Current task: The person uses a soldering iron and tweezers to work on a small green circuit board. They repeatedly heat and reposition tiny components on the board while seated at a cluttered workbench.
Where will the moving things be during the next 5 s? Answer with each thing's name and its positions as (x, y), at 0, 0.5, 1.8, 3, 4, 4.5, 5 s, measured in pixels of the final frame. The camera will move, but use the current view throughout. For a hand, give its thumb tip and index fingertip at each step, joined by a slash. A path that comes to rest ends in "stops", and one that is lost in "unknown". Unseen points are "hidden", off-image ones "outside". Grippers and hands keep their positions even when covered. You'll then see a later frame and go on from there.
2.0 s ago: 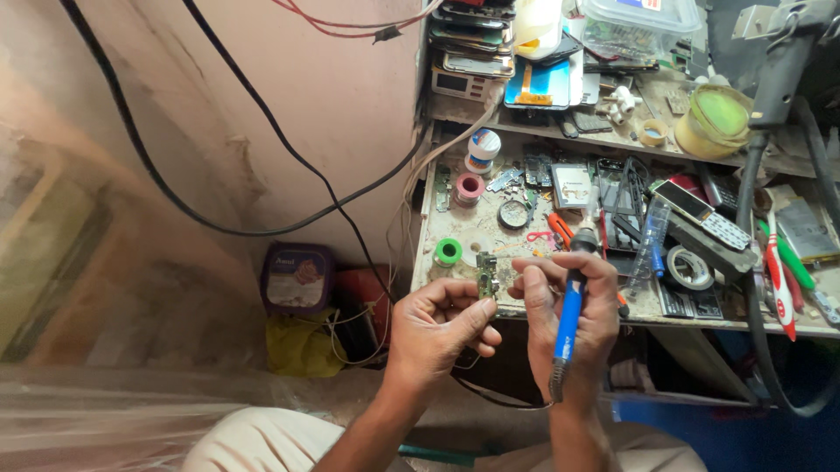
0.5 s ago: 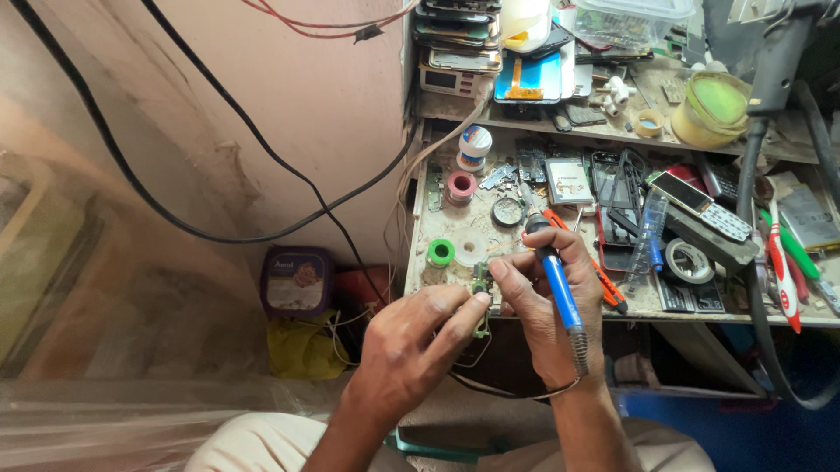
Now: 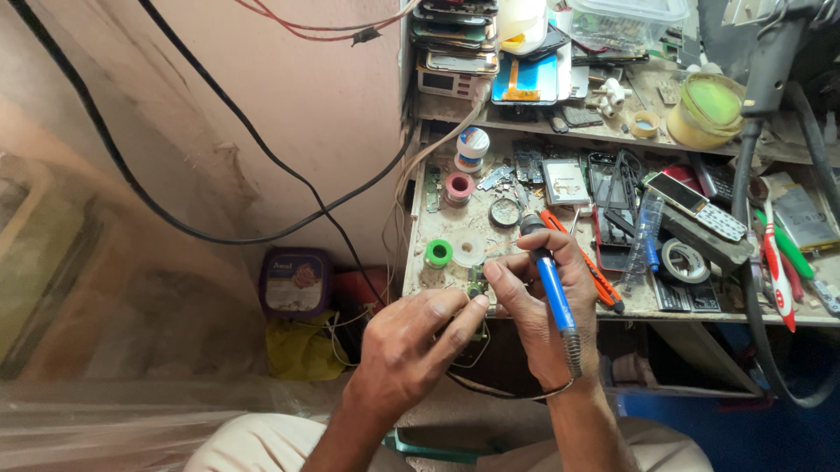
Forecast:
small green circuit board: (478, 290) (477, 291) (440, 315) (390, 291) (392, 293) (393, 309) (388, 311)
blue soldering iron: (547, 270) (546, 271) (518, 321) (604, 261) (709, 251) (649, 309) (605, 329)
orange utility knife: (583, 261) (583, 261) (583, 261) (576, 253) (631, 245) (580, 310) (540, 329)
left hand: (463, 328)/(483, 296) (464, 333)/(483, 297) (432, 315)/(439, 308) (393, 291)/(394, 296) (395, 294)/(393, 301) (394, 309)/(390, 317) (390, 313)/(379, 322)
right hand: (494, 272)/(521, 245) (492, 272)/(520, 246) (464, 327)/(492, 293) (573, 276)/(584, 240) (639, 260)/(680, 229) (605, 328)/(626, 289) (561, 349)/(577, 313)

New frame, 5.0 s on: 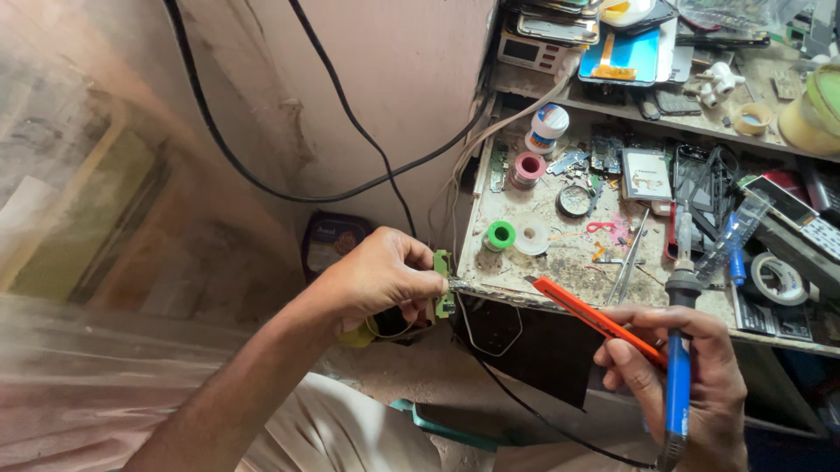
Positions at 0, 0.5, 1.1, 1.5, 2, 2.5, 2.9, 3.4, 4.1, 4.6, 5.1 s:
blue soldering iron: (680, 334) (666, 335) (609, 324) (586, 325) (582, 328) (578, 329) (586, 325) (587, 325) (585, 315) (584, 319) (578, 327)
orange utility knife: (604, 324) (593, 325) (557, 314) (537, 311) (534, 312) (533, 313) (536, 311) (534, 312) (533, 307) (532, 309) (529, 313)
right hand: (624, 348)/(649, 313) (611, 350)/(635, 316) (564, 335)/(581, 312) (545, 334)/(555, 313) (543, 335)/(559, 318) (543, 333)/(554, 316) (546, 331)/(561, 312) (545, 333)/(560, 314) (552, 323)/(560, 309) (546, 324)/(559, 310) (543, 331)/(556, 315)

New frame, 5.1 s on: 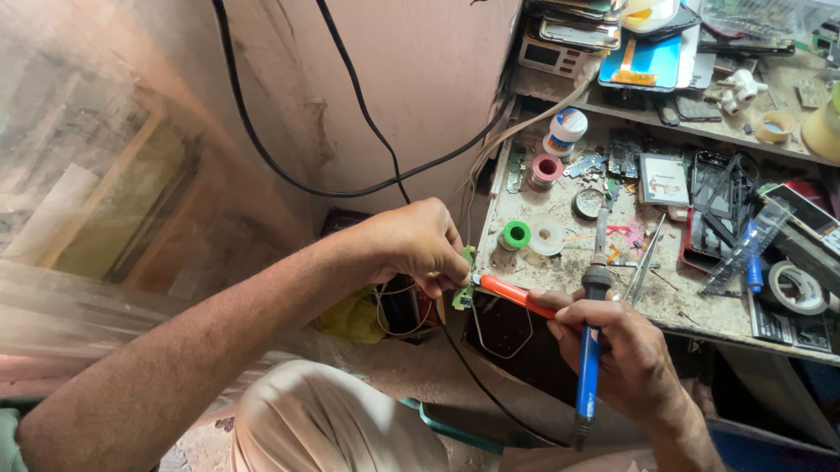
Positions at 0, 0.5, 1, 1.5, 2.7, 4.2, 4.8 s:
blue soldering iron: (592, 324) (609, 325) (731, 329) (705, 314) (733, 270) (694, 382) (649, 398)
orange utility knife: (543, 307) (557, 304) (694, 283) (674, 282) stops
flat white spool: (546, 237) (546, 237) (546, 237) (546, 237) (699, 233) (699, 240) (699, 240)
right hand: (557, 327)/(570, 311) (566, 327)/(585, 309) (689, 305)/(712, 314) (643, 286)/(676, 288) (677, 252)/(702, 251) (671, 346)/(678, 342) (623, 361)/(639, 350)

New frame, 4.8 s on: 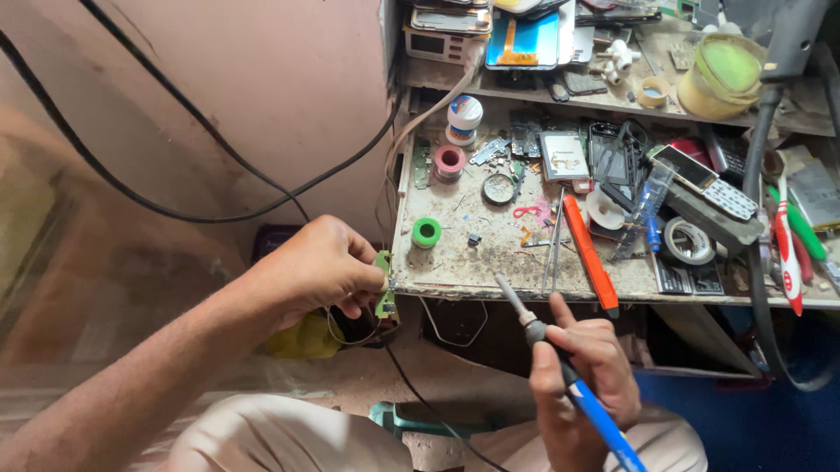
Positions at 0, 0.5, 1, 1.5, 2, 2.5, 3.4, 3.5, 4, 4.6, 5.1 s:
blue soldering iron: (567, 375) (506, 330) (496, 324) (493, 323) (544, 335) (517, 343) (491, 341) stops
right hand: (541, 343)/(552, 330) (480, 305)/(494, 291) (470, 299)/(485, 284) (467, 297)/(483, 282) (519, 312)/(522, 297) (491, 333)/(494, 307) (459, 336)/(461, 310) (457, 337)/(459, 310) (456, 339)/(456, 313) (463, 335)/(465, 308) (461, 337)/(462, 308)

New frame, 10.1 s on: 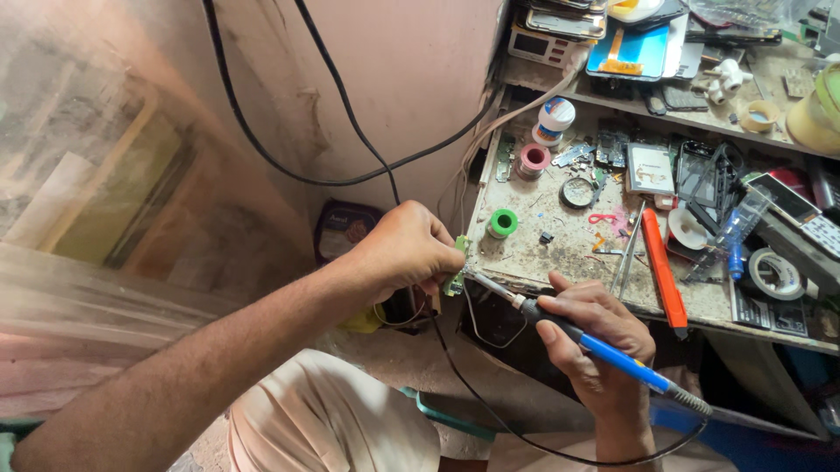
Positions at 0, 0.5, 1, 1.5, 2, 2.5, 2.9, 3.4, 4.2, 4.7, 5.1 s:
small green circuit board: (458, 265) (458, 265) (459, 264) (463, 257) (497, 252) (571, 260) (582, 253) (589, 245) stops
blue soldering iron: (575, 334) (584, 335) (706, 316) (711, 287) (787, 299) (780, 276) (726, 241) (715, 229) (717, 221) (708, 216) (725, 219)
orange utility knife: (664, 270) (664, 270) (664, 270) (686, 262) (720, 250) (699, 229) (664, 209) (660, 202) stops
left hand: (456, 263)/(450, 271) (456, 264)/(452, 268) (458, 262)/(455, 267) (461, 256)/(457, 258) (490, 254)/(490, 255) (571, 261)/(560, 266) (575, 255)/(566, 257) (587, 249)/(568, 253) stops
right hand: (544, 326)/(546, 299) (557, 324)/(561, 299) (655, 291)/(688, 284) (691, 283)/(702, 265) (739, 278)/(765, 276) (718, 260)/(748, 256) (678, 236)/(708, 221) (670, 224)/(699, 209) (669, 215)/(694, 202) (663, 215)/(690, 200) (673, 214)/(704, 204)

